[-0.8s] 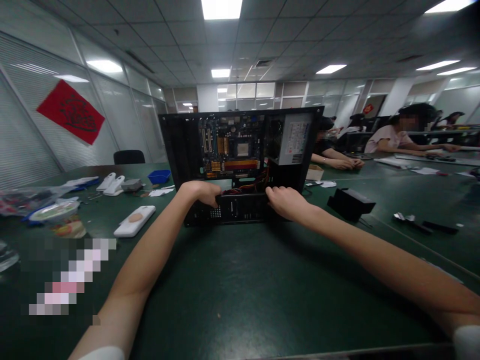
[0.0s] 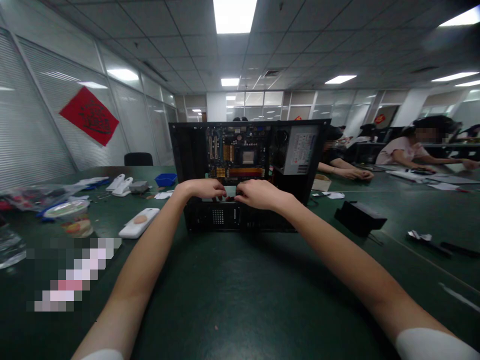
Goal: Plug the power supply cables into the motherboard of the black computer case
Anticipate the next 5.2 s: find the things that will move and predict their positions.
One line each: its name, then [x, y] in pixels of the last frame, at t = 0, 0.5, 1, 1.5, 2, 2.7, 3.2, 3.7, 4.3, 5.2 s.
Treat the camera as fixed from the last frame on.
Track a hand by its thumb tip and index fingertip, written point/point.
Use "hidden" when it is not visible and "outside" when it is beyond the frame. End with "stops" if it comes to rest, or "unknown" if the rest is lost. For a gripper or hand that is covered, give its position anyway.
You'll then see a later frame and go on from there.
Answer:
multicolored power cable bundle with black connector: [237, 193] [236, 189] [239, 171] [236, 177] [240, 182] [239, 177] [246, 162] [249, 168] [242, 175] [247, 165]
left hand: [227, 195]/[225, 199] [218, 190]/[218, 189] [229, 195]/[234, 157] [230, 185]/[234, 164] [232, 187]/[236, 169] [233, 182]/[234, 166] [242, 169]/[249, 150] [248, 181]/[251, 155] [242, 186]/[238, 169] [237, 162]/[242, 150]
right hand: [235, 198]/[240, 195] [234, 188]/[234, 190] [235, 160]/[237, 163] [232, 167]/[229, 168] [231, 176]/[228, 170] [233, 167]/[230, 161] [246, 171]/[232, 137] [248, 177]/[226, 142] [247, 183]/[225, 149] [241, 159]/[232, 133]

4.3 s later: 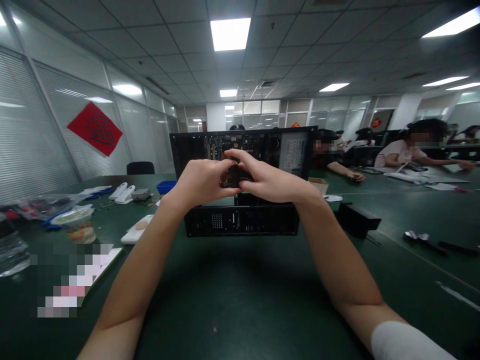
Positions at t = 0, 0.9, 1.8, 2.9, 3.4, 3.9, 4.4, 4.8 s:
multicolored power cable bundle with black connector: [235, 177] [241, 169] [241, 189] [244, 196] [244, 195] [241, 191] stops
left hand: [237, 188]/[234, 173] [233, 167]/[236, 156] [234, 181]/[237, 179] [239, 189]/[239, 188] stops
right hand: [241, 186]/[220, 154] [236, 164]/[227, 140] [245, 183]/[242, 181] [251, 196]/[254, 197] [255, 195]/[253, 195] [249, 187]/[247, 187] stops

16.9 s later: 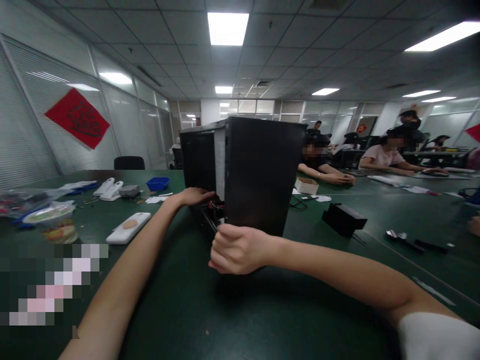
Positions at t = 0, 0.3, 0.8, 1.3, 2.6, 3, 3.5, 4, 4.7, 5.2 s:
black computer case: [241, 187] [250, 186] [252, 176] [247, 177] [242, 179] stops
multicolored power cable bundle with black connector: [216, 207] [216, 207] [216, 207] [216, 207] [230, 193] [230, 180] [249, 172] [250, 175] [248, 178] [244, 179]
right hand: [210, 265]/[219, 252] [262, 249]/[265, 238] [281, 220]/[281, 217] [260, 210]/[264, 208] [224, 202]/[227, 195] [229, 185]/[223, 182] [237, 173]/[239, 177] [233, 172]/[239, 177] [230, 170]/[235, 180] [229, 173]/[231, 178]

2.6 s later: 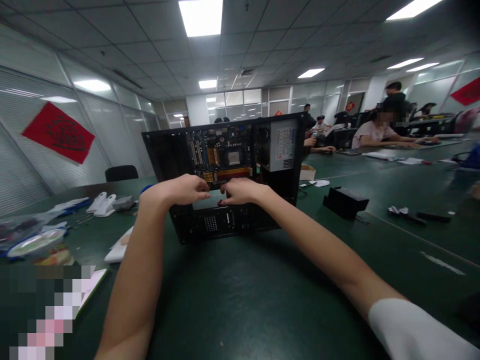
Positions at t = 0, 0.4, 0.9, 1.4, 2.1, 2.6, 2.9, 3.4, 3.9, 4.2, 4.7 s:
multicolored power cable bundle with black connector: [227, 194] [225, 182] [243, 175] [245, 181] [244, 184] [238, 186] [235, 186] [238, 184] [232, 181] [230, 179] [253, 171]
left hand: [210, 195]/[209, 194] [217, 196]/[217, 176] [236, 189]/[241, 157] [226, 187]/[231, 159] [225, 189]/[233, 164] [222, 185]/[231, 162] [222, 184]/[231, 160] [224, 185]/[231, 163] [223, 186]/[229, 164] [222, 186]/[232, 162] [242, 177]/[240, 143]
right hand: [223, 204]/[225, 195] [225, 185]/[218, 183] [230, 173]/[234, 177] [226, 174]/[233, 177] [223, 172]/[230, 182] [221, 175]/[225, 179] [222, 179]/[225, 179] [225, 180]/[224, 181] [223, 180]/[227, 182] [226, 184]/[226, 183] [241, 173]/[230, 167]

